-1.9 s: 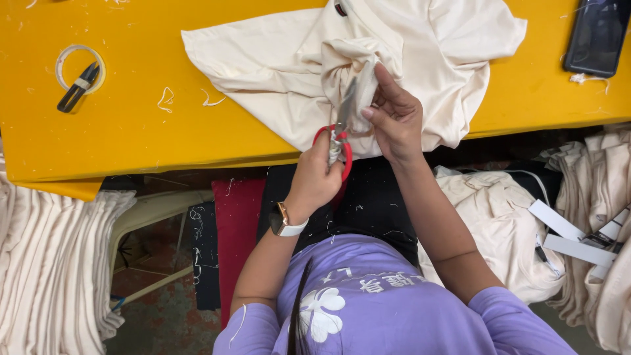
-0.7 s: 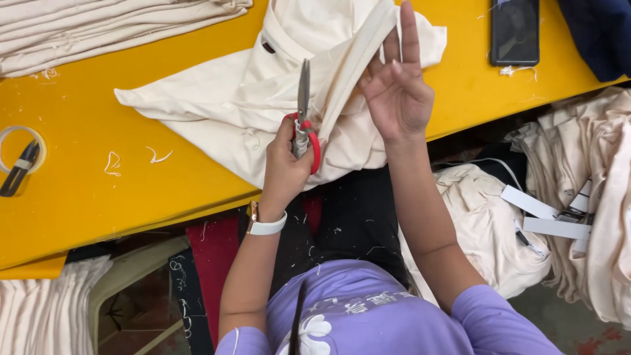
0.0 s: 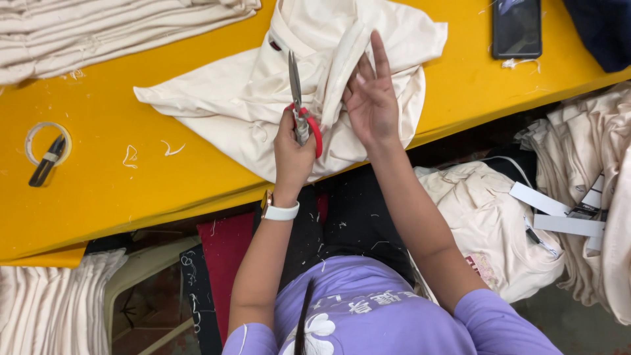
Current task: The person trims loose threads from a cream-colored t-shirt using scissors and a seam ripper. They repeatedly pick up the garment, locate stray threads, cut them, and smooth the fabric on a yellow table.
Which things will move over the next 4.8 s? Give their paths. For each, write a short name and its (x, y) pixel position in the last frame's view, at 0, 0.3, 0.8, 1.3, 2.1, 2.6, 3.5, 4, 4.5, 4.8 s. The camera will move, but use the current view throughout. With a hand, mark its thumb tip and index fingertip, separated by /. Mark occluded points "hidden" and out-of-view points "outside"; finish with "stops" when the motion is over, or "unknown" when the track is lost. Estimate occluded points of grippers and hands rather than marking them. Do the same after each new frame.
cream t-shirt: (315, 89) (314, 90) (318, 90) (319, 77) (330, 73) (336, 71) (339, 69) (340, 72) (347, 69) (352, 67)
red-handled scissors: (300, 110) (301, 139) (310, 151) (312, 153) (317, 128) (317, 133) (318, 158) (318, 156) (321, 151) (322, 144)
left hand: (319, 123)/(311, 116) (324, 151)/(313, 141) (332, 164)/(320, 149) (323, 171)/(309, 159) (342, 139)/(325, 124) (342, 147)/(330, 128) (335, 167)/(327, 144) (334, 167)/(329, 144) (339, 165)/(331, 140) (331, 164)/(320, 150)
right hand: (355, 80)/(376, 34) (350, 109)/(372, 76) (345, 115)/(363, 80) (346, 98)/(360, 79) (355, 95)/(362, 66) (357, 95)/(369, 60) (364, 93)/(375, 56) (375, 93)/(379, 55) (372, 95)/(381, 53) (372, 99)/(376, 62)

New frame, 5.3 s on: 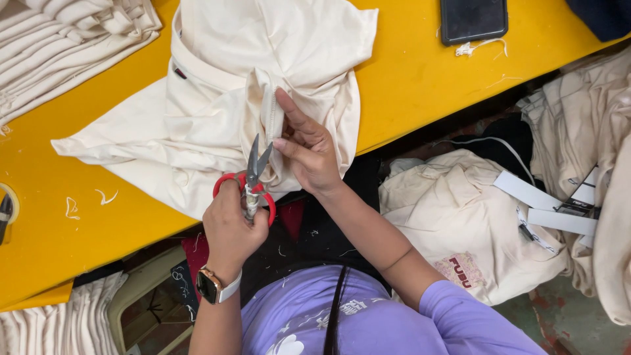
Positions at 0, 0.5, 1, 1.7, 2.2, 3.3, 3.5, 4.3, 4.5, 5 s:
cream t-shirt: (251, 104) (244, 109) (222, 123) (191, 135) (192, 132) (194, 133) (199, 131) (174, 144) (172, 152) (176, 141)
red-handled scissors: (251, 185) (250, 192) (241, 214) (212, 219) (210, 220) (211, 219) (220, 216) (212, 223) stops
left hand: (257, 207)/(245, 198) (255, 216)/(243, 202) (246, 237)/(234, 224) (214, 249)/(208, 231) (214, 248)/(208, 227) (218, 245)/(207, 229) (226, 237)/(217, 207) (221, 243)/(224, 218) (227, 241)/(224, 216) (222, 247)/(211, 238)
right hand: (279, 142)/(285, 93) (270, 158)/(277, 102) (256, 188)/(262, 129) (225, 185)/(217, 139) (232, 182)/(224, 138) (228, 188)/(219, 146) (227, 193)/(221, 150) (192, 215)/(174, 185) (194, 219)/(186, 177) (219, 206)/(209, 157)

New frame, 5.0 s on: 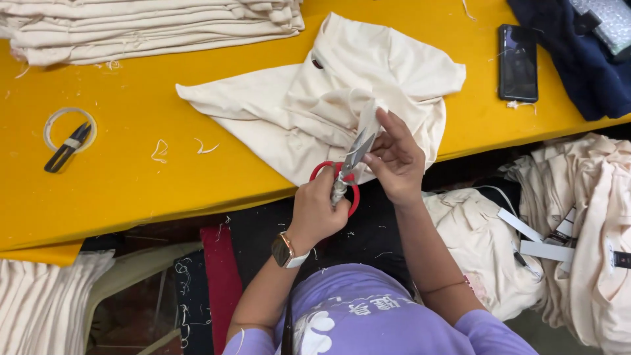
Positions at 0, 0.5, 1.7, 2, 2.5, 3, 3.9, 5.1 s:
cream t-shirt: (345, 99) (344, 99) (345, 100) (348, 97) (363, 98) (362, 103) (359, 96) (348, 96)
red-handled scissors: (344, 175) (344, 178) (342, 180) (322, 176) (316, 165) (331, 116) (305, 125) (338, 170)
left hand: (341, 198)/(338, 186) (336, 201)/(337, 190) (338, 205)/(336, 187) (324, 200)/(324, 181) (320, 190)/(320, 175) (346, 131)/(335, 113) (318, 151)/(305, 116) (331, 196)/(330, 185)
right hand: (365, 155)/(384, 112) (370, 148)/(381, 119) (374, 156)/(377, 131) (397, 111)/(422, 65) (490, 66)/(521, 65) (388, 103)/(399, 90) (368, 140)/(385, 94) (355, 151)/(375, 116)

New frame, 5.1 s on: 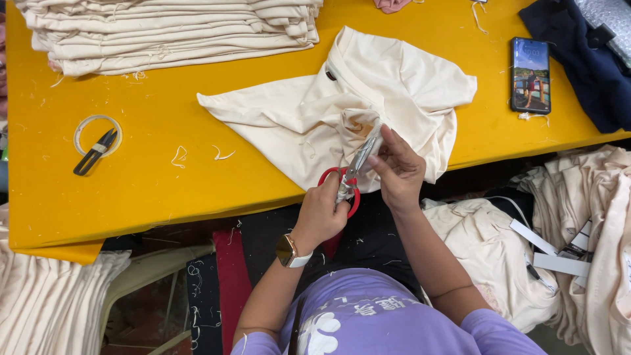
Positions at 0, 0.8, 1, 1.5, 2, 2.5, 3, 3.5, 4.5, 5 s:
red-handled scissors: (348, 177) (350, 177) (353, 176) (353, 181) (352, 179) (351, 176) (336, 172) (336, 191) (344, 185) (345, 183)
left hand: (341, 202)/(341, 191) (346, 203)/(345, 190) (350, 201)/(347, 188) (347, 206)/(347, 193) (349, 204)/(349, 190) (351, 198)/(350, 181) (359, 183)/(347, 172) (336, 214)/(330, 199) (341, 209)/(339, 197) (343, 210)/(340, 197)
right hand: (366, 159)/(386, 125) (371, 158)/(388, 126) (370, 160)/(388, 123) (378, 155)/(391, 129) (370, 164)/(389, 121) (366, 168)/(383, 125) (370, 159)/(385, 125) (362, 161)/(381, 122) (363, 163)/(380, 127) (361, 169)/(378, 132)

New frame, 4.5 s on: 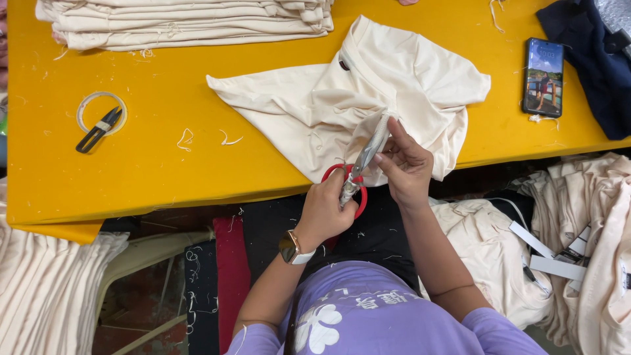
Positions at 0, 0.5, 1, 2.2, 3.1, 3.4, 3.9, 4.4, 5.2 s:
cream t-shirt: (373, 99) (371, 98) (371, 99) (381, 103) (378, 116) (377, 109) (375, 107) (374, 103) (362, 101)
red-handled scissors: (353, 177) (354, 176) (355, 173) (340, 124) (203, 99) (225, 133) (229, 164) (236, 168) (109, 50)
left hand: (348, 201)/(347, 189) (350, 202)/(349, 189) (352, 196)/(353, 185) (333, 142)/(336, 120) (241, 119)/(226, 112) (253, 149)/(252, 119) (243, 164)/(240, 134) (254, 171)/(252, 141) (188, 52)/(161, 34)
right hand: (373, 156)/(393, 120) (371, 162)/(391, 125) (370, 164)/(390, 127) (370, 169)/(381, 135) (286, 162)/(296, 152) (365, 154)/(355, 143) (396, 138)/(384, 108) (398, 138)/(391, 106) (432, 138)/(430, 130)

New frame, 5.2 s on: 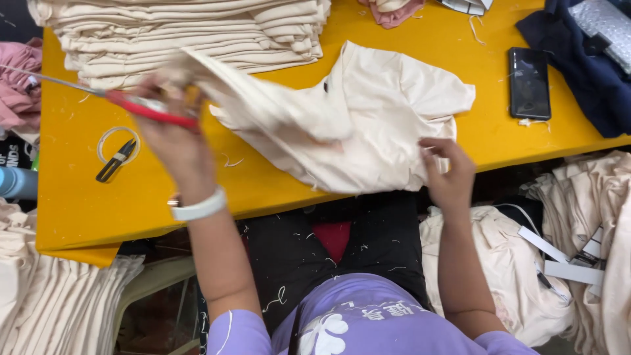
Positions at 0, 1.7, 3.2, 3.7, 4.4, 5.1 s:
cream t-shirt: (350, 123) (363, 270) (340, 123) (340, 121) (345, 116) (347, 114)
red-handled scissors: (123, 99) (157, 181) stops
black thread snips: (116, 161) (116, 161) (116, 161) (116, 161) (116, 161) (127, 152)
right hand: (422, 153)/(419, 145) (608, 201)/outside (354, 200)/(361, 191) (449, 111)/(449, 110) (298, 140)/(298, 140) (285, 153)/(284, 142)

